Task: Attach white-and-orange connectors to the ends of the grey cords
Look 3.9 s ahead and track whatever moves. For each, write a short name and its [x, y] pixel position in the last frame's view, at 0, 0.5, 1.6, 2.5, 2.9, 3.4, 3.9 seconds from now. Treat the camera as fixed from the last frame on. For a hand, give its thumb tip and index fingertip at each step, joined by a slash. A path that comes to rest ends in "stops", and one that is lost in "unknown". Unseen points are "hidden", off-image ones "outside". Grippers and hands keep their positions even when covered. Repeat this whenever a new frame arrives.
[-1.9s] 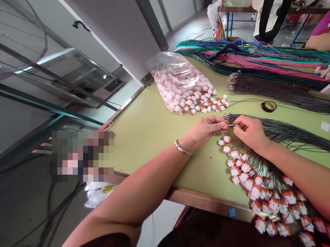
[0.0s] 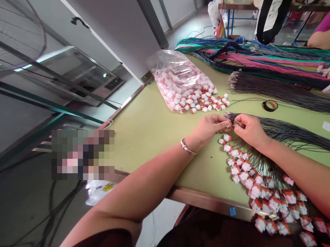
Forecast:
white-and-orange connector: [229, 126] [228, 123] [228, 124] [226, 137] stops
white-and-orange connector: hidden hidden hidden hidden [200, 106] [225, 121] [228, 122]
left hand: [233, 123]/[229, 124] [231, 119]/[227, 122] [232, 120]/[227, 124] [212, 111]/[209, 110] [204, 109]/[206, 106] [227, 118]/[228, 117] [230, 124]/[229, 120]
right hand: [236, 127]/[236, 127] [237, 126]/[237, 127] [237, 128]/[235, 128] [239, 121]/[231, 118] [235, 123]/[237, 124] [235, 122]/[236, 124] [236, 124]/[238, 127]

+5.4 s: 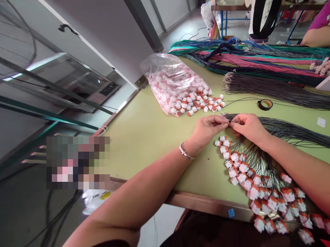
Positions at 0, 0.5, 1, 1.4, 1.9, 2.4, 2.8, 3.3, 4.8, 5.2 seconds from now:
white-and-orange connector: [228, 124] [229, 125] [235, 147] [225, 133] stops
white-and-orange connector: hidden hidden hidden hidden [218, 123] [222, 123] [223, 125] [226, 126] stops
left hand: [229, 125]/[227, 124] [231, 126]/[227, 123] [235, 153]/[238, 153] [192, 113]/[195, 110] [220, 122]/[218, 120] [222, 125]/[223, 120] [222, 125]/[222, 122] [226, 129]/[223, 129] [227, 126]/[220, 127] [229, 128]/[224, 129]
right hand: [230, 125]/[232, 127] [233, 127]/[233, 128] [233, 118]/[234, 119] [231, 123]/[230, 122] [231, 125]/[230, 126] [231, 127]/[230, 131] [231, 127]/[231, 133] [232, 128]/[232, 134] [233, 125]/[233, 127] [232, 126]/[233, 128]

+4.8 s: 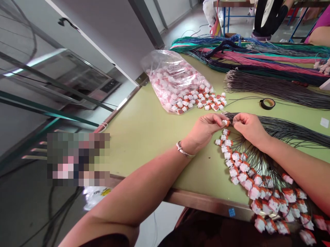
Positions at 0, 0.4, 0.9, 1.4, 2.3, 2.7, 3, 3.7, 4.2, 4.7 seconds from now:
white-and-orange connector: [226, 123] [228, 124] [225, 133] [225, 133] hidden hidden hidden hidden hidden hidden
white-and-orange connector: hidden hidden hidden [207, 107] [226, 125] [228, 126] [227, 125] [228, 127] [229, 128] [233, 148]
left hand: [228, 125]/[222, 126] [230, 127]/[226, 129] [208, 110]/[211, 104] [212, 111]/[211, 103] [226, 123]/[226, 121] [232, 125]/[227, 123] [229, 124]/[225, 123] [231, 125]/[226, 125] [231, 126]/[225, 126] [236, 153]/[233, 156]
right hand: [235, 125]/[234, 127] [234, 125]/[234, 127] [233, 122]/[234, 123] [232, 122]/[234, 121] [234, 129]/[233, 132] [232, 127]/[233, 132] [234, 128]/[233, 129] [233, 129]/[234, 130] [234, 132]/[234, 132] [238, 122]/[235, 122]

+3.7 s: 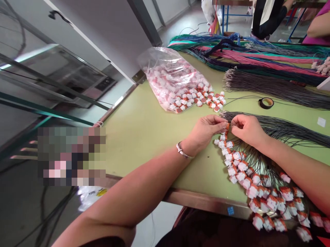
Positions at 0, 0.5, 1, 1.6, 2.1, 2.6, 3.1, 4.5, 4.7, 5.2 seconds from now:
white-and-orange connector: [227, 126] [228, 127] [233, 147] hidden hidden hidden hidden hidden hidden hidden
white-and-orange connector: hidden hidden hidden hidden hidden hidden [207, 102] [222, 118] [224, 119] [229, 120]
left hand: [231, 124]/[226, 124] [231, 125]/[225, 125] [235, 152]/[232, 155] [224, 122]/[222, 124] [219, 119]/[221, 117] [217, 125]/[213, 128] [211, 106]/[211, 109] [230, 123]/[226, 118] [232, 124]/[228, 118] [229, 122]/[230, 119]
right hand: [232, 129]/[233, 130] [233, 131]/[233, 132] [237, 121]/[234, 121] [229, 128]/[231, 124] [233, 117]/[236, 119] [229, 122]/[228, 123] [231, 120]/[230, 122] [235, 121]/[235, 124] [235, 122]/[235, 124] [234, 124]/[235, 125]

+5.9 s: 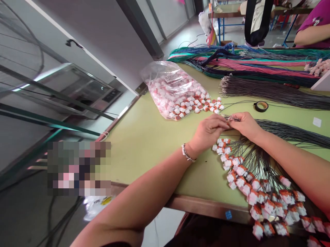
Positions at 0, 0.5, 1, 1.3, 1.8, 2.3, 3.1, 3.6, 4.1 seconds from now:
white-and-orange connector: [227, 123] [223, 123] [225, 123] [224, 122] [224, 122] [225, 121] [226, 123] [224, 135] hidden
left hand: [226, 127]/[229, 130] [226, 124]/[223, 120] [221, 125]/[225, 129] [224, 121]/[223, 118] [225, 123]/[223, 121] [221, 123]/[225, 125] [222, 123]/[227, 124] [223, 136]/[226, 138] [226, 179]/[245, 174]
right hand: [230, 123]/[232, 127] [230, 123]/[233, 126] [230, 122]/[231, 125] [229, 123]/[232, 126] [229, 123]/[232, 126] [230, 122]/[230, 125] [227, 122]/[231, 125] [224, 129]/[227, 132] [226, 131]/[225, 134]

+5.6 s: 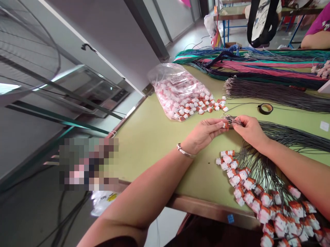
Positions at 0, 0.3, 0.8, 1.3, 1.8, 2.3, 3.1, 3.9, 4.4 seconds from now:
left hand: [224, 125]/[227, 122] [224, 125]/[226, 123] [230, 129]/[230, 126] [229, 128]/[227, 125] [231, 129]/[229, 127] [232, 129]/[229, 126] [227, 127]/[225, 124] [233, 130]/[232, 128] [232, 128]/[230, 126]

